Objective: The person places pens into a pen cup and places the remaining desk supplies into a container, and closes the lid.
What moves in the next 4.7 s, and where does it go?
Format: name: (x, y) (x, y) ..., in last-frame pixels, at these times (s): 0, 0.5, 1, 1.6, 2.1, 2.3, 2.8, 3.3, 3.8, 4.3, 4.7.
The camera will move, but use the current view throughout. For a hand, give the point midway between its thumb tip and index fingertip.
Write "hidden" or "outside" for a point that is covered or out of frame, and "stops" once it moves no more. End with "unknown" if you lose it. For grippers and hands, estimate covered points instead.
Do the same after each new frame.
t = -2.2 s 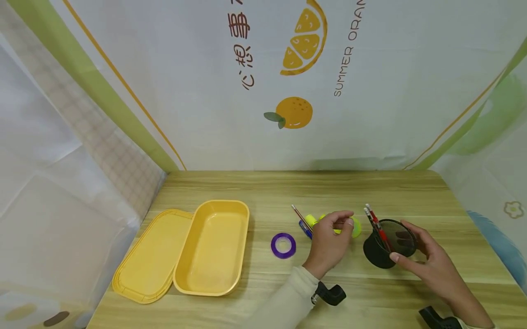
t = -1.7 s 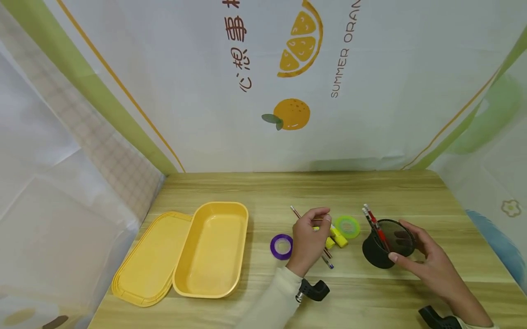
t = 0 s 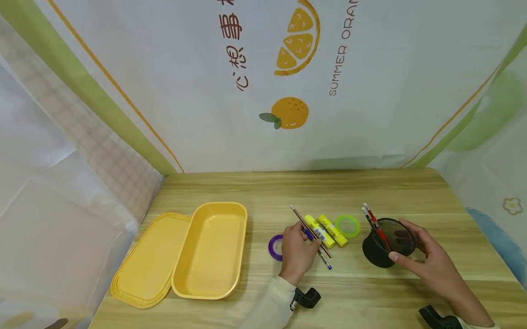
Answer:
blue pen: (315, 247) (316, 247) (315, 247) (315, 246) (311, 241) (310, 239) (311, 236) (316, 236) (320, 231) (333, 228) (340, 229)
left hand: (307, 231) (310, 232) (309, 232) (310, 233) (304, 231) (305, 230) (307, 227) (313, 226) (316, 219) (329, 217) (336, 216)

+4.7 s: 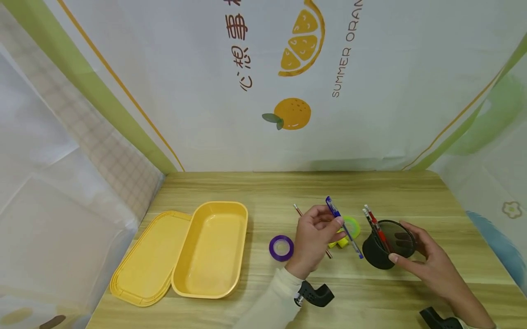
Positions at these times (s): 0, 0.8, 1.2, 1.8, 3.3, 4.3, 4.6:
blue pen: (344, 228) (357, 223) (366, 224) (370, 226) (376, 233) stops
left hand: (338, 216) (350, 216) (359, 214) (364, 216) (371, 231) (346, 220) (332, 216)

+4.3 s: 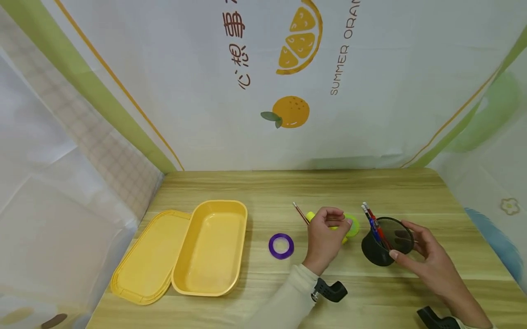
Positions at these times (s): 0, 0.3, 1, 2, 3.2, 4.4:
yellow glue stick: (313, 219) (313, 219) (313, 219) (313, 219) (313, 219) (322, 226)
left hand: (345, 218) (331, 214) (311, 215) (306, 220) (301, 218) (307, 215)

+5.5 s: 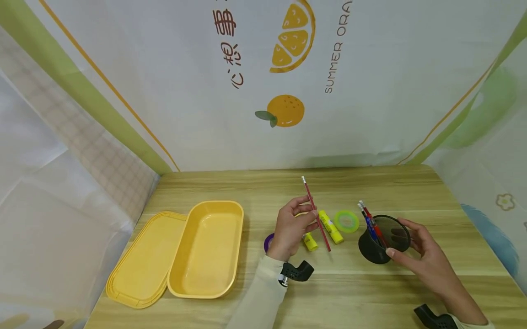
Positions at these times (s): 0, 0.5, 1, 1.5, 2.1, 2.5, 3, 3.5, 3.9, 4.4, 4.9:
red pencil with eraser: (316, 214) (327, 212) (345, 212) (363, 213) (370, 224) (372, 227) stops
yellow glue stick: (307, 234) (305, 241) (291, 240) stops
left hand: (312, 205) (321, 203) (340, 203) (358, 207) (364, 216) (366, 221) (366, 224) (366, 222) (363, 220) (351, 217) (324, 215)

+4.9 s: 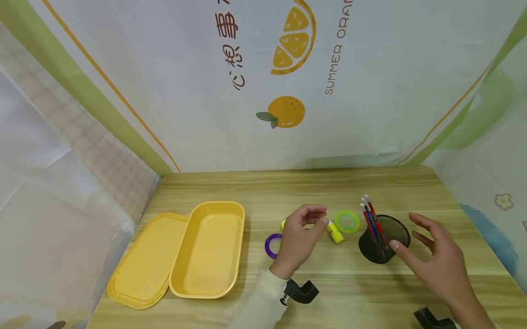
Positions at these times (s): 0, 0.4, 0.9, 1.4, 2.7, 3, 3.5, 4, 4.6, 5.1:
yellow glue stick: (286, 228) (286, 228) (286, 228) (286, 228) (286, 228) (294, 241) (294, 241) (297, 243) (294, 239) (285, 239)
left hand: (325, 215) (296, 220) (252, 222) (211, 226) (172, 251) stops
right hand: (398, 228) (380, 235) (336, 233) (311, 232) (288, 238) (285, 235) (284, 233) (287, 233) (285, 227) (276, 225)

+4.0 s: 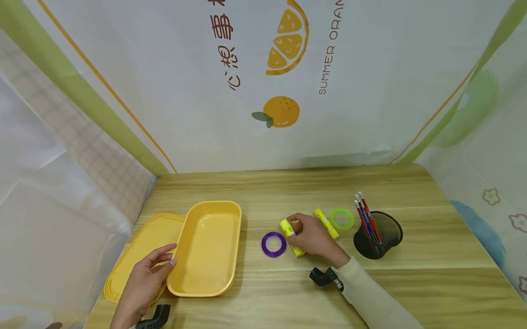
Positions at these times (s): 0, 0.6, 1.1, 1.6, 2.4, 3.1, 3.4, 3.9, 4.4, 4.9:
yellow glue stick: (292, 238) (289, 234) (280, 232) (269, 229) (245, 231) (213, 236) (209, 237) (203, 241) (198, 244) (197, 246)
right hand: (283, 231) (281, 225) (273, 223) (262, 220) (237, 220) (207, 227) (204, 229) (198, 232) (193, 238) (192, 238)

